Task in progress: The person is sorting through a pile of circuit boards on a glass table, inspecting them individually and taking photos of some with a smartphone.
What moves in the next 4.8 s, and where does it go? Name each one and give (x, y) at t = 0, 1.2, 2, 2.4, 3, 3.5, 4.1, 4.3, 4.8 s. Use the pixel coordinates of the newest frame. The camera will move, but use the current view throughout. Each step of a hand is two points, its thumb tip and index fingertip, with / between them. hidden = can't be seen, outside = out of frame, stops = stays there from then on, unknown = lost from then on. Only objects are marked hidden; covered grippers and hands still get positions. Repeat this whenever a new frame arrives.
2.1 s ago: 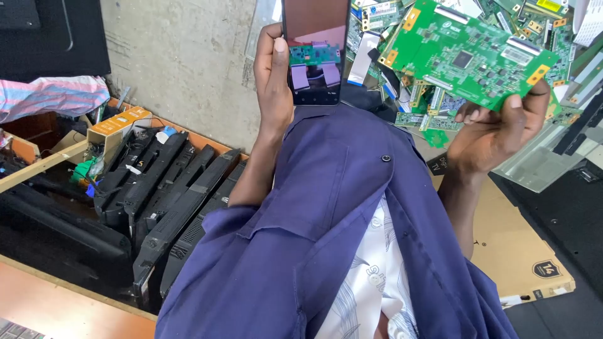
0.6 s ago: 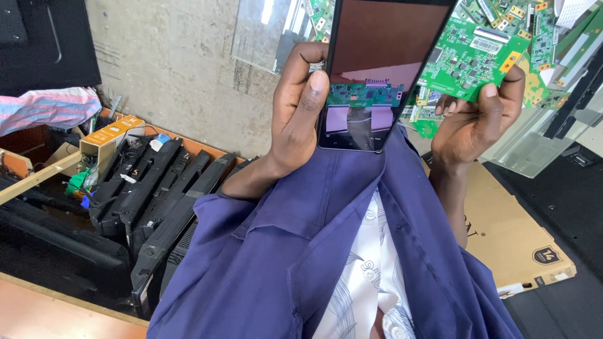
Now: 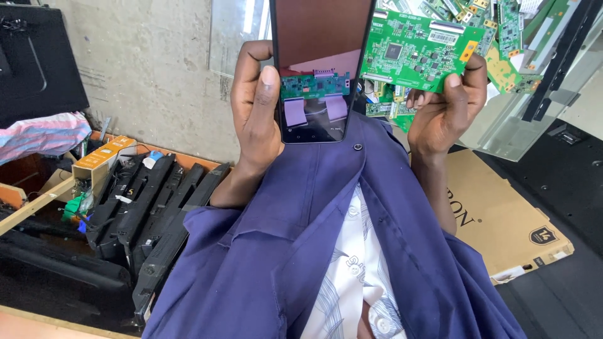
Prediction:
black smartphone: (320, 61) (328, 62) (311, 57) (320, 60) (316, 60) (315, 56) (300, 54) (304, 54) (308, 54)
bright green circuit board with orange tabs: (407, 53) (411, 51) (412, 52) (440, 86) (370, 92) (373, 81) (385, 72) (388, 72) (391, 72)
left hand: (271, 71)/(283, 53) (278, 71)/(293, 52) (263, 69)/(273, 50) (272, 70)/(284, 52) (269, 70)/(281, 53) (269, 66)/(279, 48) (260, 65)/(269, 51) (259, 64)/(269, 48) (265, 63)/(273, 46)
right hand: (453, 80)/(467, 55) (455, 79)/(470, 55) (468, 77)/(472, 57) (494, 34)/(489, 72) (377, 109)/(380, 92) (401, 92)/(407, 87) (448, 67)/(426, 61) (450, 66)/(425, 75) (454, 66)/(432, 75)

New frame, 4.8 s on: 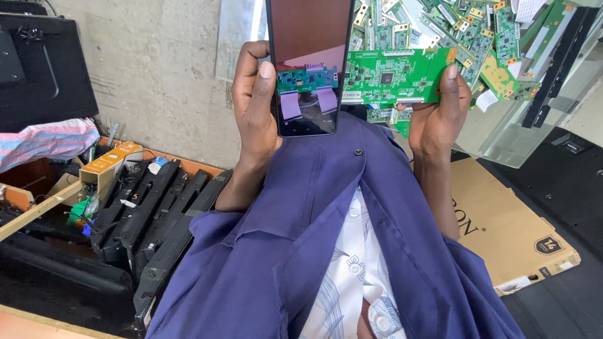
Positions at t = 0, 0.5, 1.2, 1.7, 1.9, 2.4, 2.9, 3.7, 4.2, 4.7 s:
bright green circuit board with orange tabs: (389, 77) (389, 77) (386, 78) (387, 77) (388, 77) (394, 76) (400, 76) (403, 75) stops
right hand: (450, 71)/(429, 80) (450, 74)/(431, 88) (448, 75)/(425, 84) (449, 74)/(430, 92) (450, 74)/(426, 81) (455, 74)/(432, 72) (460, 74)/(438, 81) (465, 74)/(442, 75) (467, 73)/(444, 77) (471, 74)/(446, 73)

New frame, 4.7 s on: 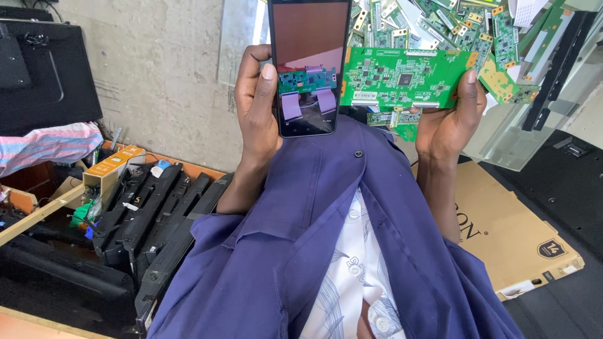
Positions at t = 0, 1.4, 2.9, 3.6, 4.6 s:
right hand: (469, 77)/(445, 76) (475, 78)/(452, 79) (477, 85)/(472, 77) stops

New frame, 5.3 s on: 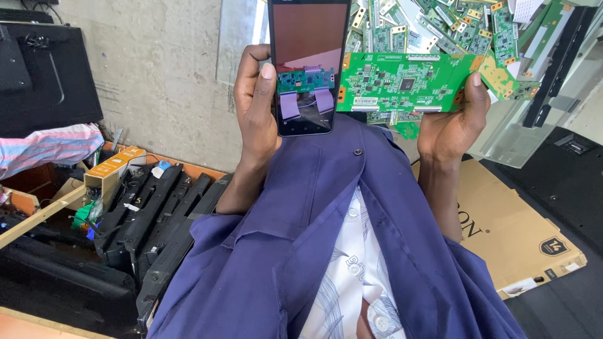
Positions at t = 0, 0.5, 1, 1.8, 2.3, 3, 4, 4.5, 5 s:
black smartphone: (308, 64) (308, 65) (307, 66) (308, 65) (310, 64) (309, 70) (303, 78) stops
bright green circuit board with orange tabs: (409, 83) (408, 85) (406, 85) (406, 85) (407, 84) (406, 89) (399, 96) stops
left hand: (269, 68)/(277, 55) (270, 69)/(278, 56) (268, 69)/(277, 56) (269, 67)/(277, 55) (272, 66)/(278, 53) (271, 72)/(279, 61) (267, 81)/(273, 69) stops
right hand: (475, 82)/(471, 71) (473, 83)/(477, 67) (471, 83)/(468, 72) (470, 83)/(468, 73) (471, 85)/(467, 82) (469, 89)/(468, 77) (463, 93)/(452, 88) stops

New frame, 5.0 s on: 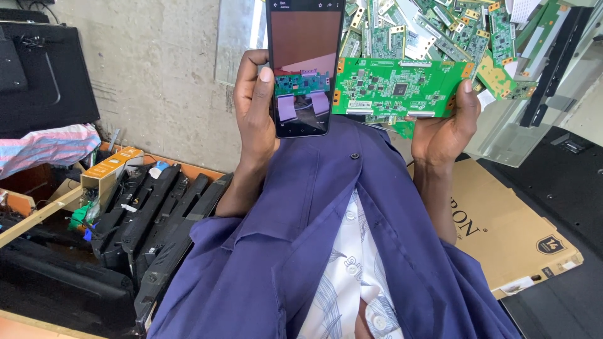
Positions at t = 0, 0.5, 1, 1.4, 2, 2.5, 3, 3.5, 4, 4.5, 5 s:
black smartphone: (304, 69) (302, 64) (297, 63) (298, 67) (259, 64) (252, 72) (249, 70) (249, 67) (249, 69) (254, 64) (257, 65)
bright green circuit board with orange tabs: (401, 88) (404, 86) (401, 84) (397, 88) (380, 47) outside outside stops
left hand: (269, 71)/(274, 62) (268, 67)/(278, 59) (264, 65)/(270, 58) (265, 70)/(274, 64) (236, 65)/(245, 66) (235, 77)/(242, 79) (242, 74)/(227, 68) (254, 87)/(231, 67) (253, 89)/(231, 69) (262, 67)/(241, 42) (301, 56)/(301, 37)
right hand: (465, 87)/(456, 80) (463, 85)/(448, 80) (465, 88)/(451, 75) (462, 90)/(449, 77) (436, 62)/(428, 67) outside outside outside outside outside outside

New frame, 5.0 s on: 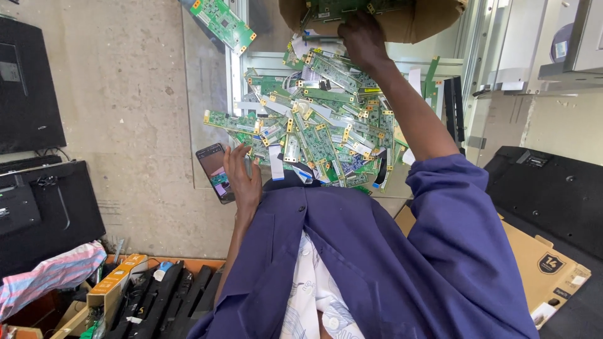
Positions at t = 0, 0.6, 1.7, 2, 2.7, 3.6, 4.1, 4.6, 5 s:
small olive green circuit board: hidden hidden (318, 130) (316, 134) (327, 112) (327, 112) (327, 112) hidden hidden
wide green circuit board with barcode label: hidden hidden hidden hidden hidden (339, 26) (345, 43) (325, 137) (319, 151)
narrow green circuit board: hidden hidden hidden hidden hidden hidden hidden (334, 104) (350, 119)
left hand: (252, 160)/(249, 147) (267, 152)/(272, 144) (294, 141)/(297, 125) (292, 142)/(298, 141) (295, 147)/(299, 136) (295, 149)/(299, 140) (295, 153)/(300, 144) (294, 147)/(290, 123) (282, 157)/(293, 154)
right hand: (350, 39)/(346, 39) (349, 16)/outside (337, 135)/(333, 118) (331, 136)/(324, 123) (367, 48)/(352, 20) (356, 43)/(358, 19) (362, 40)/(364, 48) (352, 129)/(354, 137) (367, 128)/(373, 142)

